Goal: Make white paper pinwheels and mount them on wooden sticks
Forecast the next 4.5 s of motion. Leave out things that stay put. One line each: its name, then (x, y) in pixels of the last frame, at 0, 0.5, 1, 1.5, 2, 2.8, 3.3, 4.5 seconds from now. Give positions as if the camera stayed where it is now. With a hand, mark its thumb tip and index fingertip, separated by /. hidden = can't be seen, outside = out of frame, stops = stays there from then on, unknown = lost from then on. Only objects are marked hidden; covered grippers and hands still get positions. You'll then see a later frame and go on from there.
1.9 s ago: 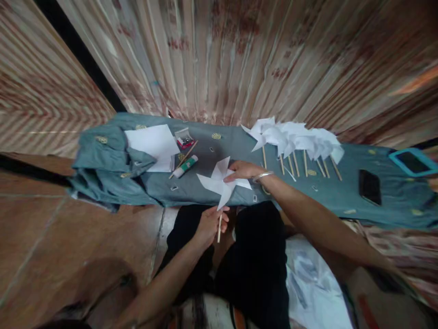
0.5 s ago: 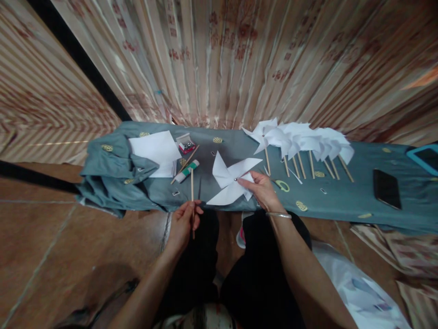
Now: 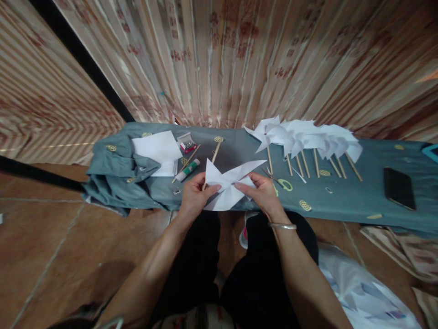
white paper pinwheel: (229, 185) (232, 190) (244, 190) (245, 198) (242, 205) (235, 207) (241, 206) (245, 203)
wooden stick: (211, 164) (217, 165) (212, 178) (216, 181) (197, 160) (221, 176) (225, 188) (231, 190)
left hand: (224, 186)/(217, 175) (228, 189)/(221, 182) (212, 189)/(216, 193) (216, 192)/(214, 191) (197, 175)/(198, 172) (216, 188)/(218, 192) (211, 203)/(218, 201) (220, 204)/(215, 206)
right hand: (234, 185)/(236, 182) (235, 191)/(235, 186) (253, 189)/(245, 187) (257, 195)/(245, 190) (254, 203)/(242, 196) (247, 204)/(239, 198) (250, 205)/(243, 196) (256, 203)/(248, 195)

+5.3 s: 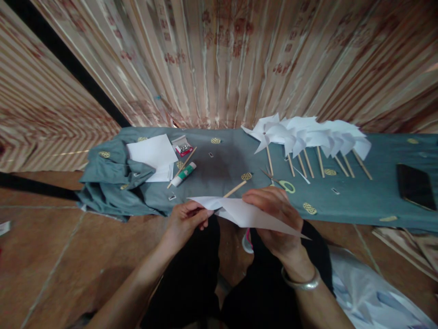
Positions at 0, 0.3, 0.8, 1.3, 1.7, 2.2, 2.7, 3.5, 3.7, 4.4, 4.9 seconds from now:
wooden stick: (227, 196) (230, 195) (240, 194) (243, 194) (242, 194) (240, 194) (235, 193) (242, 194) stops
left hand: (214, 211)/(208, 220) (215, 211)/(208, 228) (219, 214)/(217, 222) (220, 215)/(219, 221) (220, 214)/(220, 218) (220, 214)/(219, 222) (221, 212)/(222, 219) (223, 214)/(222, 221) stops
right hand: (251, 210)/(242, 201) (254, 208)/(244, 201) (255, 206)/(247, 199) (256, 204)/(248, 199) (255, 202)/(247, 199) (256, 202)/(247, 199) (259, 202)/(247, 200) (254, 202)/(248, 199) stops

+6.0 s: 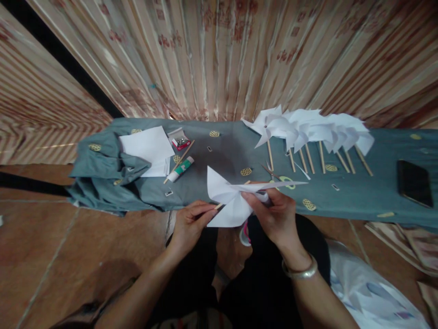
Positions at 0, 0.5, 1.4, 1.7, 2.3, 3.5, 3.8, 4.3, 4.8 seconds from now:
white paper pinwheel: (236, 196) (221, 193) stops
wooden stick: (220, 207) (212, 214) (207, 232) (206, 233) (208, 232) (211, 228) (209, 229) (210, 230) (207, 232)
left hand: (216, 210)/(220, 209) (213, 216)/(214, 215) (216, 220)/(216, 220) (217, 220)/(216, 221) (218, 219)/(217, 221) (217, 216)/(219, 220) (216, 216)/(219, 219) (220, 218)/(219, 219) (216, 216)/(220, 219)
right hand: (245, 193)/(244, 193) (224, 192)/(226, 193) (224, 194)/(224, 192) (223, 193)/(225, 191) (224, 193)/(225, 191) (223, 193)/(224, 191) stops

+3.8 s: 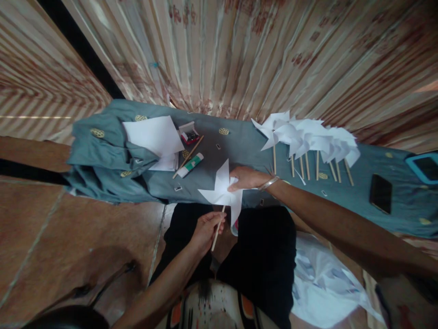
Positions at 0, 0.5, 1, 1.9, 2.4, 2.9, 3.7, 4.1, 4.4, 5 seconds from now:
white paper pinwheel: (226, 190) (226, 191) (227, 191) (226, 190) (227, 190) (226, 190) (226, 190) (231, 192) (236, 211) (243, 240)
wooden stick: (219, 226) (219, 226) (217, 228) (220, 223) (223, 225) (222, 225) (221, 225) (215, 208) (207, 187) (238, 207)
left hand: (227, 214)/(226, 216) (229, 215)/(226, 216) (227, 214)/(228, 216) (228, 211)/(229, 218) (230, 212)/(232, 218) (230, 212)/(231, 217) (230, 213)/(230, 217) (220, 208)/(222, 211) (211, 198)/(211, 199) (233, 230)/(233, 235)
right hand: (230, 192)/(230, 188) (232, 191)/(232, 186) (232, 191)/(232, 186) (230, 191)/(233, 187) (230, 191)/(231, 187) (230, 191)/(231, 187) (230, 191)/(234, 189) (234, 193)/(233, 191) (241, 214)/(241, 211) (250, 240)/(248, 232)

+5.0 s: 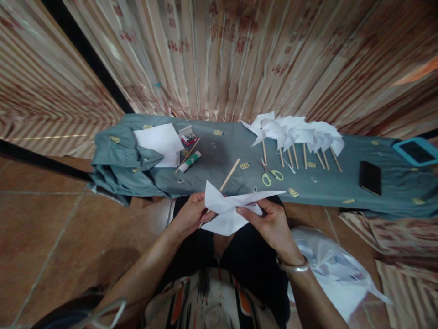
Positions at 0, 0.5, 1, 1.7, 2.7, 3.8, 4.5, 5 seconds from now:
white paper pinwheel: (231, 209) (234, 218) (249, 221) (256, 218) (257, 216) stops
wooden stick: (225, 183) (230, 190) (233, 193) (237, 201) (254, 201) stops
left hand: (221, 199)/(224, 206) (226, 205)/(230, 213) (227, 210)/(226, 217) (233, 213)/(228, 232) (233, 221)/(226, 229) stops
right hand: (238, 210)/(237, 205) (241, 218)/(241, 219) (266, 222)/(260, 222) (271, 217)/(263, 215) (272, 214)/(269, 213) stops

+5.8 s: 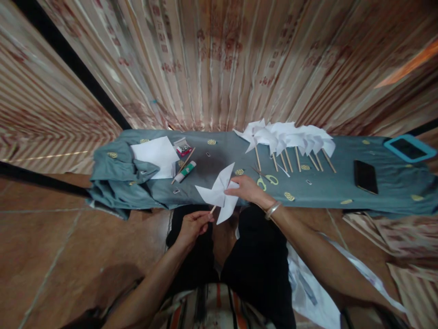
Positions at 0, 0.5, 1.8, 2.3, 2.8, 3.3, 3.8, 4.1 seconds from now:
left hand: (215, 214)/(213, 214) (217, 206)/(215, 208) (219, 193)/(224, 189) stops
right hand: (226, 192)/(227, 192) (223, 188)/(223, 184) stops

